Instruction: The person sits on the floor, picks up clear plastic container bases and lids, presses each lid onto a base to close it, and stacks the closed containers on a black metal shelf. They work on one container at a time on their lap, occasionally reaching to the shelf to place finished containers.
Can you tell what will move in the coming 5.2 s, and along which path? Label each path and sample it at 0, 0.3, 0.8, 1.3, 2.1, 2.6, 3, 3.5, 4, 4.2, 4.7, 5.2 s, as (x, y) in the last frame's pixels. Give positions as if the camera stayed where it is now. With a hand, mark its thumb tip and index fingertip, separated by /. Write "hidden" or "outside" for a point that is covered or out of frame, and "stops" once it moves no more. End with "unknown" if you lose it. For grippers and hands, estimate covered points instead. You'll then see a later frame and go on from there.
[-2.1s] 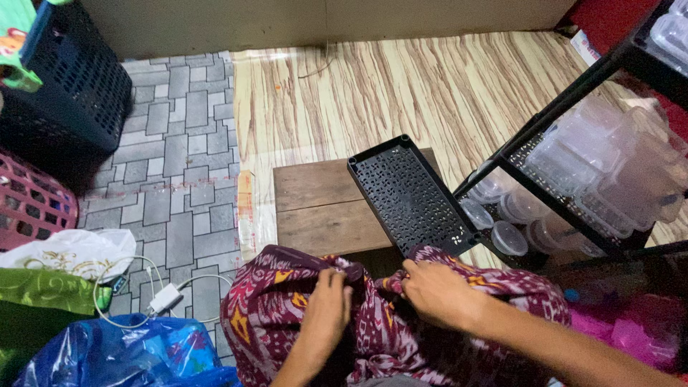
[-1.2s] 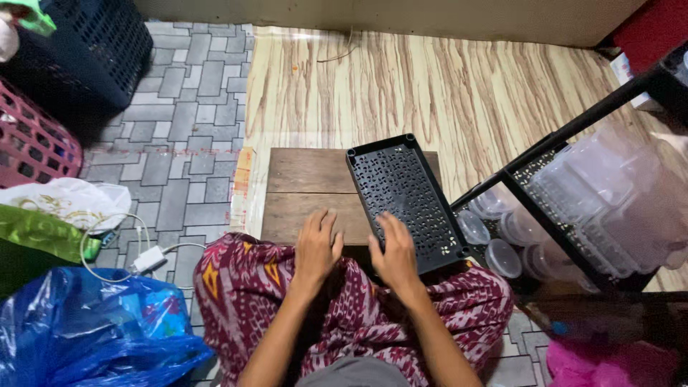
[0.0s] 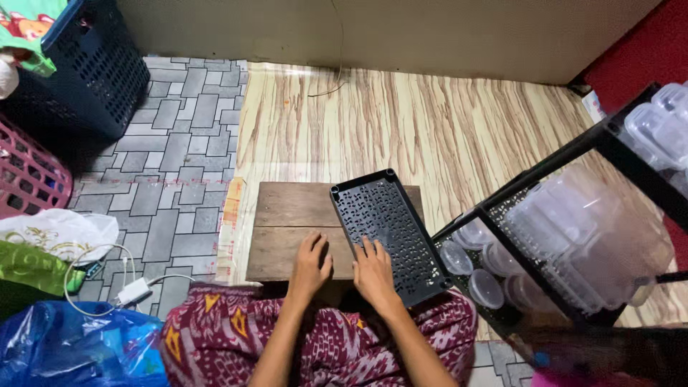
black perforated plastic tray: (389, 239) (389, 239) (389, 239) (389, 239) (389, 239) (389, 239) (389, 239) (389, 239) (381, 237) (383, 238) (362, 239) (337, 233)
small clear rectangular container: hidden hidden hidden hidden hidden (566, 242) (567, 239) (517, 242) (411, 250) (405, 250) (397, 240) (349, 238)
left hand: (330, 253)/(326, 230) (333, 258)/(329, 232) (337, 260)/(335, 235) (361, 246)/(358, 225) (507, 234)/(521, 211) (569, 215)/(589, 185) (574, 218)/(590, 188) (473, 247)/(482, 223) (351, 236)/(357, 220) (349, 247)/(354, 231) (346, 272)/(343, 263) (333, 270)/(324, 261)
right hand: (354, 261)/(356, 242) (356, 261)/(359, 242) (356, 261)/(359, 244) (368, 256)/(373, 238) (558, 262)/(579, 254) (594, 241)/(635, 224) (601, 229)/(613, 222) (528, 274)/(538, 271) (417, 275)/(421, 272) (410, 275)/(415, 271) (406, 263)/(412, 256) (360, 260)/(366, 251)

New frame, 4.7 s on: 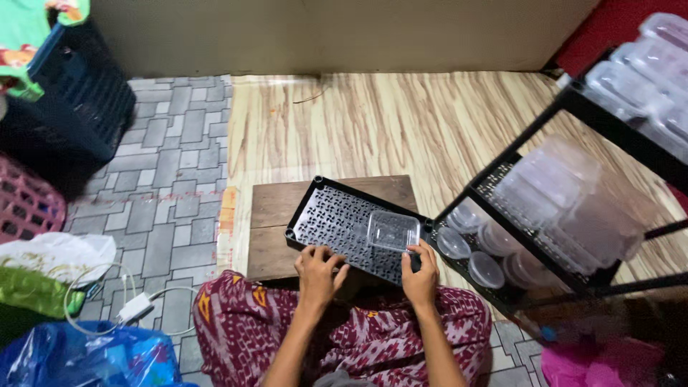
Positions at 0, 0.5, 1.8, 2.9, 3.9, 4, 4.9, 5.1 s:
black perforated plastic tray: (358, 231) (333, 227) (314, 216) stops
small clear rectangular container: (393, 231) (346, 234) (278, 199) stops
left hand: (346, 267)/(343, 258) (334, 266)/(323, 258) (272, 215)/(257, 193) (276, 216)/(257, 191) (274, 214)/(256, 191) (287, 222)/(274, 201) (367, 227)/(367, 214) (375, 226)/(375, 214)
right hand: (404, 252)/(410, 245) (359, 253)/(364, 245) (294, 208)/(297, 202) (293, 206)/(298, 192) (301, 205)/(308, 185) (315, 208)/(321, 190) (433, 235)/(435, 228) (442, 237)/(444, 230)

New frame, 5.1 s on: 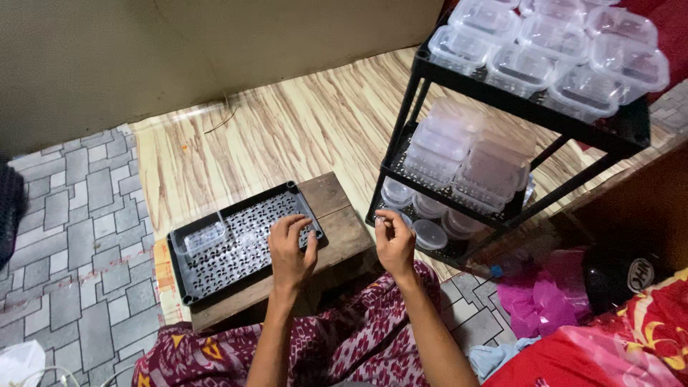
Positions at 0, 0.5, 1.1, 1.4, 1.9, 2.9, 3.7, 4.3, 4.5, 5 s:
small clear rectangular container: (482, 190) (482, 190) (479, 180) (480, 184) (316, 298) (313, 324) (301, 303) stops
left hand: (312, 232)/(308, 221) (394, 205)/(397, 186) (451, 194)/(458, 172) (435, 209)/(440, 187) (310, 301)/(297, 273) (288, 291)/(309, 283) (284, 272)/(304, 264) (276, 271)/(299, 262) (274, 273)/(297, 264) (276, 267)/(297, 260)
right hand: (379, 220)/(380, 213) (443, 203)/(449, 193) (481, 189)/(488, 179) (483, 189)/(490, 185) (332, 307)/(336, 298) (312, 291)/(310, 285) (305, 244)/(311, 261) stops

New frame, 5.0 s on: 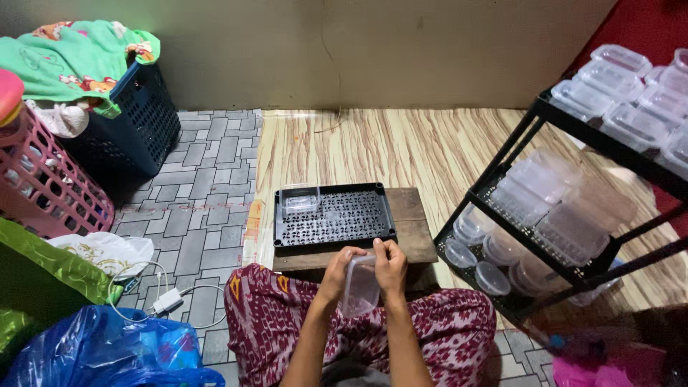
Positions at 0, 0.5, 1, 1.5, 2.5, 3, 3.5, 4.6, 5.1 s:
left hand: (350, 244)/(368, 247) (352, 250)/(366, 253) (352, 248)/(368, 254) (359, 247)/(367, 258) (363, 253)/(376, 254) (364, 266)/(378, 249) (348, 269)/(366, 249) (353, 267)/(372, 252) (356, 267)/(371, 259)
right hand: (376, 236)/(377, 251) (374, 238)/(374, 257) (380, 240)/(380, 254) (367, 245)/(372, 257) (385, 239)/(382, 251) (376, 240)/(376, 258) (383, 237)/(384, 256) (386, 238)/(387, 260) (366, 251)/(369, 264)

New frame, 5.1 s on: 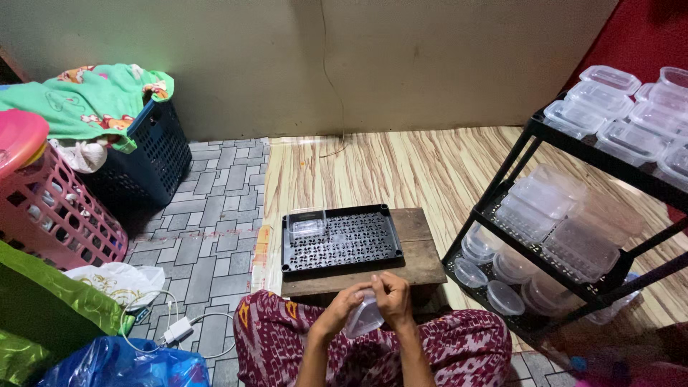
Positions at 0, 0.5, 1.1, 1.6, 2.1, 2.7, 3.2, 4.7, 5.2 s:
small clear rectangular container: (363, 315) (366, 301) (363, 300) (370, 311) (369, 315) stops
left hand: (365, 289)/(379, 281) (346, 284)/(373, 267) (346, 276)/(374, 269) (362, 284)/(384, 274) (364, 288)/(384, 282) (372, 287)/(383, 281) (368, 283)/(382, 282) (371, 283)/(384, 288) (368, 280)/(380, 281)
right hand: (374, 273)/(378, 287) (390, 262)/(384, 284) (387, 260)/(382, 280) (388, 260)/(388, 281) (384, 265)/(384, 285) (392, 268)/(389, 284) (387, 266)/(387, 282) (396, 269)/(391, 285) (392, 261)/(392, 284)

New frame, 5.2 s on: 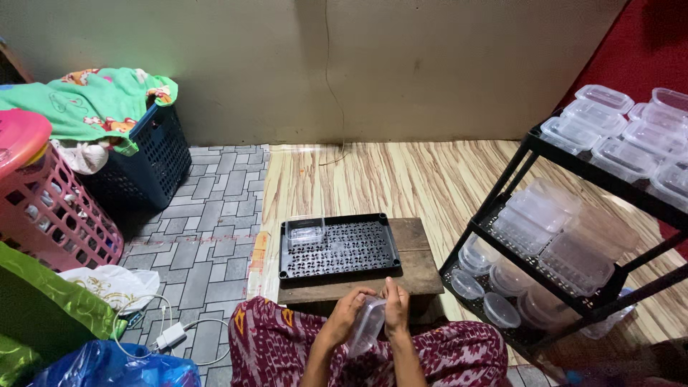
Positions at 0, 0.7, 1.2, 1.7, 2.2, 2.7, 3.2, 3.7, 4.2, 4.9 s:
small clear rectangular container: (367, 327) (348, 322) (348, 321) (346, 318) (360, 325) (362, 327) (367, 327) (362, 319) (361, 325) (367, 325)
left hand: (365, 289)/(377, 290) (340, 281)/(358, 284) (346, 284)/(358, 285) (341, 282)/(356, 282) (359, 291)/(372, 290) (363, 291)/(377, 292) (367, 291)/(381, 293) (353, 280)/(370, 281) (361, 290)/(374, 286) (363, 322)/(374, 293)
right hand: (390, 270)/(389, 293) (363, 299)/(363, 295) (362, 300)/(364, 294) (361, 295)/(363, 289) (380, 273)/(381, 294) (386, 275)/(387, 297) (398, 277)/(391, 296) (384, 265)/(384, 285) (375, 282)/(376, 291) (398, 280)/(391, 299)

